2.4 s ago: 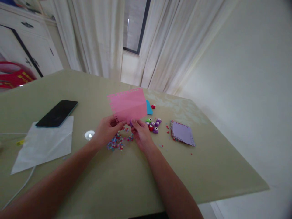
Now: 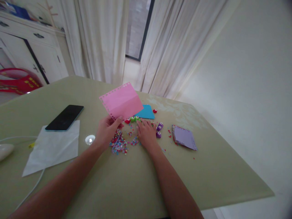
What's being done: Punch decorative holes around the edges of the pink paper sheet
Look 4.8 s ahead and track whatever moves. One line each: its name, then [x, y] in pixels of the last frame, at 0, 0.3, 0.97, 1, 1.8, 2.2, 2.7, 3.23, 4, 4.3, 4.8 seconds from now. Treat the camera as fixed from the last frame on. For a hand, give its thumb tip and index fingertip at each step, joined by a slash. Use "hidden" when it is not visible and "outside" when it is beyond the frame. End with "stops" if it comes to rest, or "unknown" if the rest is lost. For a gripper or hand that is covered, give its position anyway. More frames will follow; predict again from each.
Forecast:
pink paper sheet: [122, 102] [127, 105] [123, 107] [124, 107] [125, 107] [127, 109] [125, 108] [125, 108] [130, 111] [130, 111] [125, 109]
green craft punch: [140, 124] [141, 124] [137, 124] [136, 124] [136, 127] stops
left hand: [125, 117]/[122, 119] [128, 118]/[123, 120] [130, 122]/[127, 120] [130, 123]/[127, 120] [133, 124]/[130, 123] [134, 124]/[130, 124] [134, 125]/[131, 124] [133, 125]/[131, 123] [136, 127]/[135, 124] [136, 127]/[135, 126] [134, 125]/[132, 125]
right hand: [139, 127]/[137, 121] [140, 128]/[141, 123] [137, 124]/[138, 121] [137, 124]/[137, 122] [131, 129]/[134, 123] [131, 130]/[134, 123] [131, 129]/[133, 124] [130, 130]/[132, 124] [136, 124]/[134, 127] [136, 124]/[134, 127] [138, 123]/[137, 124]

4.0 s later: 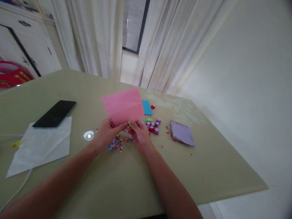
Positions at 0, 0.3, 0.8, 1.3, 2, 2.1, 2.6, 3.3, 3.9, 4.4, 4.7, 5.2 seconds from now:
pink paper sheet: [124, 106] [124, 107] [119, 104] [106, 97] [106, 95] [110, 97] [123, 106] [121, 106] [123, 108] [123, 109] [119, 106] [112, 101]
green craft punch: [130, 123] [129, 124] [131, 122] [134, 125] [138, 128] stops
red craft punch: [123, 117] [123, 117] [123, 117] [123, 117] [131, 122] [132, 123] [132, 125] [131, 123] [132, 123] [133, 123] [134, 121] [154, 122]
left hand: [131, 123]/[130, 120] [131, 124]/[130, 123] [128, 121]/[127, 121] [111, 112]/[112, 112] [109, 111]/[109, 111] [114, 112]/[113, 112] [128, 122]/[126, 120] [129, 121]/[127, 117] [129, 123]/[129, 121] [131, 124]/[129, 125] [127, 120]/[126, 120] [115, 114]/[116, 115]
right hand: [131, 121]/[130, 123] [130, 120]/[130, 124] [133, 119]/[133, 120] [133, 126]/[134, 126] [129, 124]/[127, 115] [129, 126]/[129, 119] [132, 122]/[131, 123] [131, 123]/[130, 124] [131, 122]/[130, 125] [131, 122]/[130, 126] [132, 122]/[134, 120] [152, 123]/[151, 120]

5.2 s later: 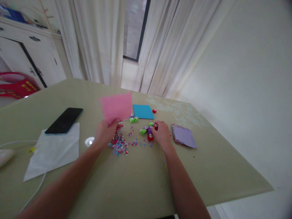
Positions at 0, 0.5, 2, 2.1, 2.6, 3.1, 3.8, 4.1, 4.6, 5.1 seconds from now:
pink paper sheet: [117, 107] [125, 115] [126, 114] [128, 115] [130, 116] [132, 117] [130, 115] [129, 114] [117, 106] [123, 106]
green craft punch: [136, 120] [136, 121] [141, 131] [142, 131] [144, 130] [144, 130] [146, 128] [159, 126] [160, 131] [160, 131]
green craft punch: [132, 120] [132, 120] [132, 120] [132, 120] [132, 120] [132, 120] [132, 120] [132, 120] [132, 120] [138, 125]
left hand: [120, 119]/[120, 120] [117, 120]/[118, 117] [134, 129]/[132, 129] [134, 129]/[133, 128] [136, 130]/[134, 130] [138, 131]/[137, 131] [137, 130]/[135, 130] [130, 125]/[128, 128] [115, 114]/[111, 114] [123, 116]/[119, 117]
right hand: [154, 127]/[153, 123] [140, 122]/[136, 118] [134, 135]/[139, 133] [135, 134]/[139, 132] [139, 131]/[141, 131] [143, 128]/[141, 133] [144, 128]/[144, 128] [154, 124]/[154, 122] [139, 122]/[137, 119] [136, 127]/[138, 122]

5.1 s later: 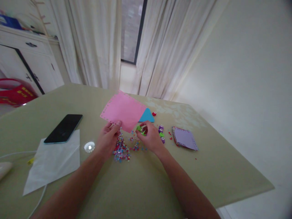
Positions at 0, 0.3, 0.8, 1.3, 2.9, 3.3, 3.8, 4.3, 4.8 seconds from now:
pink paper sheet: [124, 111] [122, 115] [130, 124] [128, 124] [122, 120] [113, 115] [117, 114] [120, 118] [124, 121]
green craft punch: [139, 130] [141, 137] [142, 138] [144, 136] [158, 133] [166, 137] stops
purple craft punch: hidden hidden hidden hidden hidden [132, 121] [140, 135] stops
left hand: [124, 122]/[120, 123] [130, 127]/[126, 127] [138, 133]/[136, 135] [137, 136]/[133, 134] [130, 130]/[130, 134] [121, 124]/[120, 125] [130, 127]/[127, 127] unknown
right hand: [136, 132]/[139, 127] [134, 143]/[137, 133] [136, 144]/[140, 137] [140, 137]/[141, 137] [154, 131]/[153, 127] [137, 122]/[133, 115] [135, 137]/[140, 132] [135, 141]/[139, 135] [137, 140]/[141, 134]

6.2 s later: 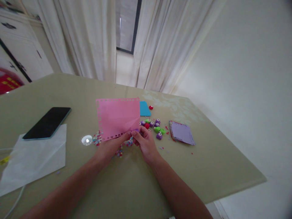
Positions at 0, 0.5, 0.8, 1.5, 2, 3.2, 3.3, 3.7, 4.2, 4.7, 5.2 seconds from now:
pink paper sheet: [119, 117] [114, 120] [112, 122] [115, 109] [112, 107] [113, 115] [113, 116] [114, 117] [116, 116] [119, 117] [120, 118]
purple craft punch: [135, 131] [147, 126] [158, 122] [156, 124] hidden hidden hidden hidden hidden hidden hidden
red craft punch: [147, 136] [147, 136] [147, 136] [147, 136] [147, 136] [142, 127] [143, 128] [140, 130] [140, 131] [138, 132] [139, 133]
right hand: [131, 131]/[134, 135] [146, 125]/[146, 123] [154, 122]/[155, 118] [153, 126]/[154, 120] [153, 131]/[149, 123] [140, 133]/[142, 126] [142, 130]/[142, 125] [140, 130]/[139, 126] [140, 131]/[138, 125] [139, 132]/[137, 130] [136, 138]/[136, 131]

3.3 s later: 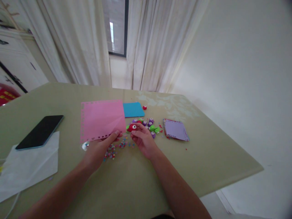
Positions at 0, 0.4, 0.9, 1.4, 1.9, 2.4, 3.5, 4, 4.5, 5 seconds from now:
pink paper sheet: [103, 119] [104, 120] [106, 119] [109, 119] [110, 120] [109, 120] [109, 119] [104, 118] [102, 116] [104, 118]
red craft punch: [132, 128] [129, 130] [130, 131] [127, 133] [128, 134] [128, 134] [128, 134] [144, 133] hidden hidden
right hand: [131, 131]/[132, 126] [129, 131]/[129, 127] [129, 131]/[128, 126] [128, 132]/[127, 130] [125, 138]/[126, 131] [125, 136]/[126, 135] [122, 136]/[125, 135] [143, 134]/[139, 129] [134, 133]/[136, 128] [132, 128]/[131, 126]

